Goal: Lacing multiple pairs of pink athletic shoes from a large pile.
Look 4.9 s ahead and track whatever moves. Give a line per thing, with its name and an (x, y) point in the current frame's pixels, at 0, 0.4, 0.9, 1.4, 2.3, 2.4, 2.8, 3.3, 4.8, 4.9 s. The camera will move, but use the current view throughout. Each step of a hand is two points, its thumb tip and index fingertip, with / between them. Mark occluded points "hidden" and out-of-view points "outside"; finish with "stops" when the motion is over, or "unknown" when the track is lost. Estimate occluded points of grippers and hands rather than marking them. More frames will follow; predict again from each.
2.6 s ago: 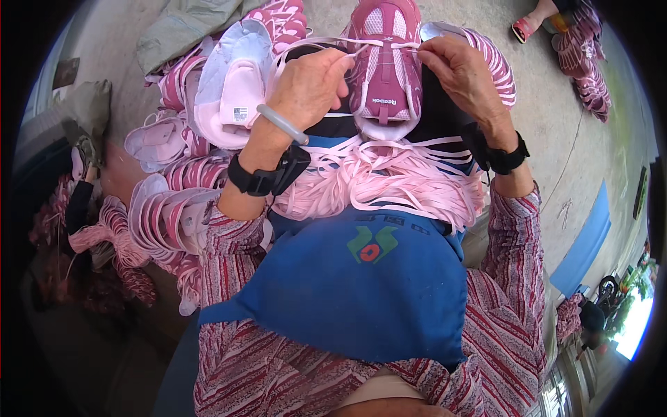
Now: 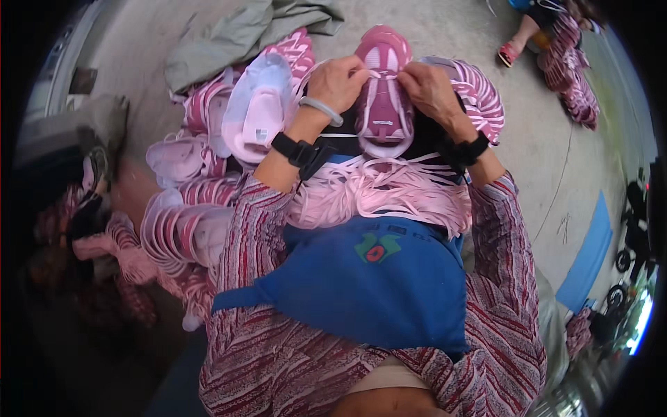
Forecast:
light pink shoelace: (384, 75) (375, 83) (368, 79) (370, 71) (385, 77) (385, 77) (392, 82) (394, 88) (371, 81) (365, 81)
left hand: (365, 75)/(357, 75) (362, 81)/(353, 81) (360, 75)/(353, 76) (367, 73)/(359, 71) (369, 85)/(366, 72) (372, 87)/(370, 72) (391, 91)/(384, 89) (397, 97)/(387, 91) (357, 87)/(362, 74) (354, 88)/(360, 76)
right hand: (398, 78)/(401, 81) (394, 79)/(399, 82) (375, 85)/(380, 75) (380, 72)/(385, 68) (410, 90)/(403, 75) (411, 93)/(404, 77) (411, 99)/(401, 78) (406, 106)/(405, 87) (376, 92)/(383, 89) (372, 90)/(379, 88)

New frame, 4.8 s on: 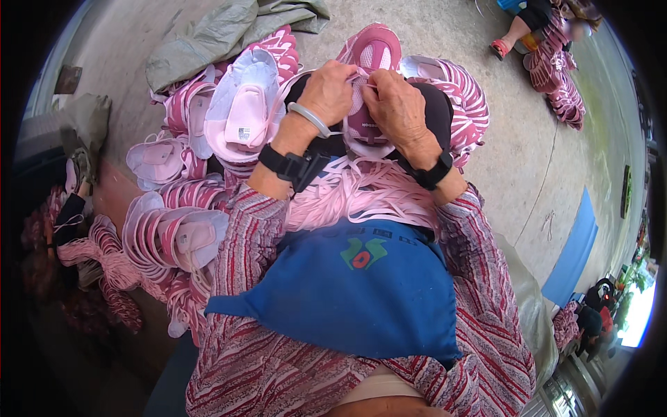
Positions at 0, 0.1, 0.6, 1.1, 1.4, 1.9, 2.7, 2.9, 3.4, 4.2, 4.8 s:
pink Reebok shoe upper: (368, 90) (362, 91) (366, 77) (386, 86) (374, 92) stops
light pink shoelace: (363, 75) (356, 75) (351, 74) (369, 94) (360, 128) (376, 106) (363, 161) (370, 151) (370, 108) (368, 93) (377, 84)
left hand: (348, 82)/(354, 68) (345, 82)/(352, 70) (345, 78)/(343, 71) (378, 109)/(380, 122) (385, 116)/(383, 131) (369, 150)/(365, 147) (389, 103)/(413, 125) (396, 182)/(397, 202) (367, 107)/(372, 114) (370, 122)/(366, 130) (192, 166)/(221, 154)
right hand: (368, 87)/(375, 84) (363, 85)/(371, 83) (347, 90)/(349, 84) (358, 273)/(367, 263) (358, 282)/(366, 278) (425, 109)/(395, 126) (390, 309)/(385, 290) (428, 155)/(408, 151) (378, 143)/(371, 155) (391, 109)/(397, 90) (446, 98)/(436, 104)

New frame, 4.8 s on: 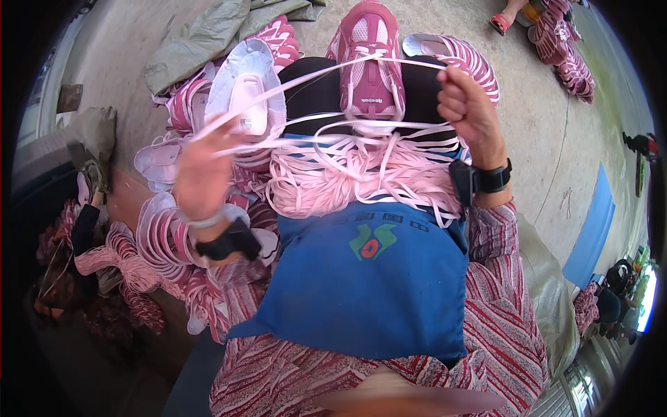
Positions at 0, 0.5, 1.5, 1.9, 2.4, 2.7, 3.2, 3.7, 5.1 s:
left hand: (193, 159)/(220, 144) (78, 228)/(81, 226) (264, 101)/(277, 101) (336, 69)/(334, 69) (345, 55)/(339, 54) (344, 52)/(343, 56) (346, 47)/(340, 48) (346, 52)/(340, 52) (346, 61)/(343, 52)
right hand: (447, 68)/(438, 75) (499, 43)/(496, 45) (419, 97)/(418, 93) (421, 90)/(419, 84) (412, 74)/(409, 68) (412, 74)/(408, 66) (409, 67)/(409, 67) (401, 49)/(400, 46) (395, 51)/(400, 52)

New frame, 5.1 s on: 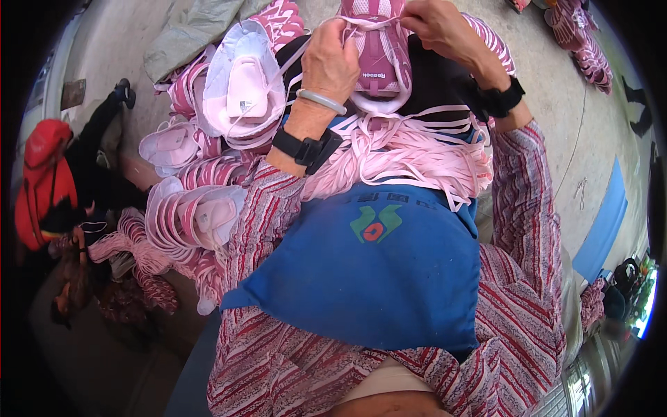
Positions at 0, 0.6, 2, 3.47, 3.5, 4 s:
light pink shoelace: (373, 25) (374, 25) (369, 29) (387, 81) (386, 82) (369, 75)
left hand: (351, 37)/(347, 28) (354, 31)/(359, 25) (387, 53)/(382, 52) (406, 167)/(403, 181) (407, 164)/(404, 179) (356, 157)/(364, 181)
right hand: (403, 27)/(409, 28) (398, 34)/(398, 29) (408, 67)/(401, 36) (414, 71)/(413, 76) (414, 64)/(414, 65) (402, 26)/(408, 31)

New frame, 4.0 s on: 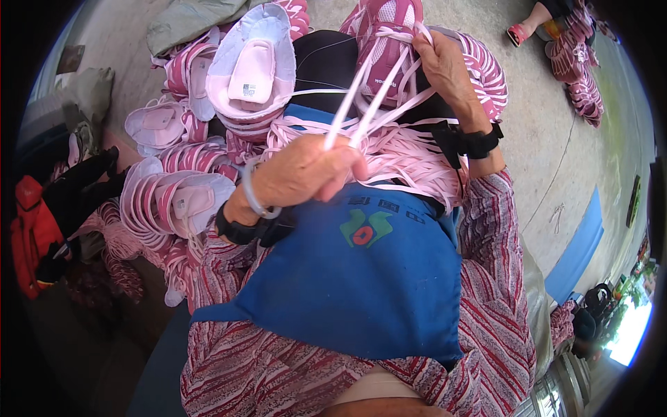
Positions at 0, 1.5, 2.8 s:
light pink shoelace: (375, 75) (369, 73) (383, 45)
left hand: (356, 152)/(358, 178) (294, 143)/(305, 170) (274, 59)/(280, 36)
right hand: (413, 35)/(417, 40) (423, 91)/(407, 104) (422, 65)/(420, 50)

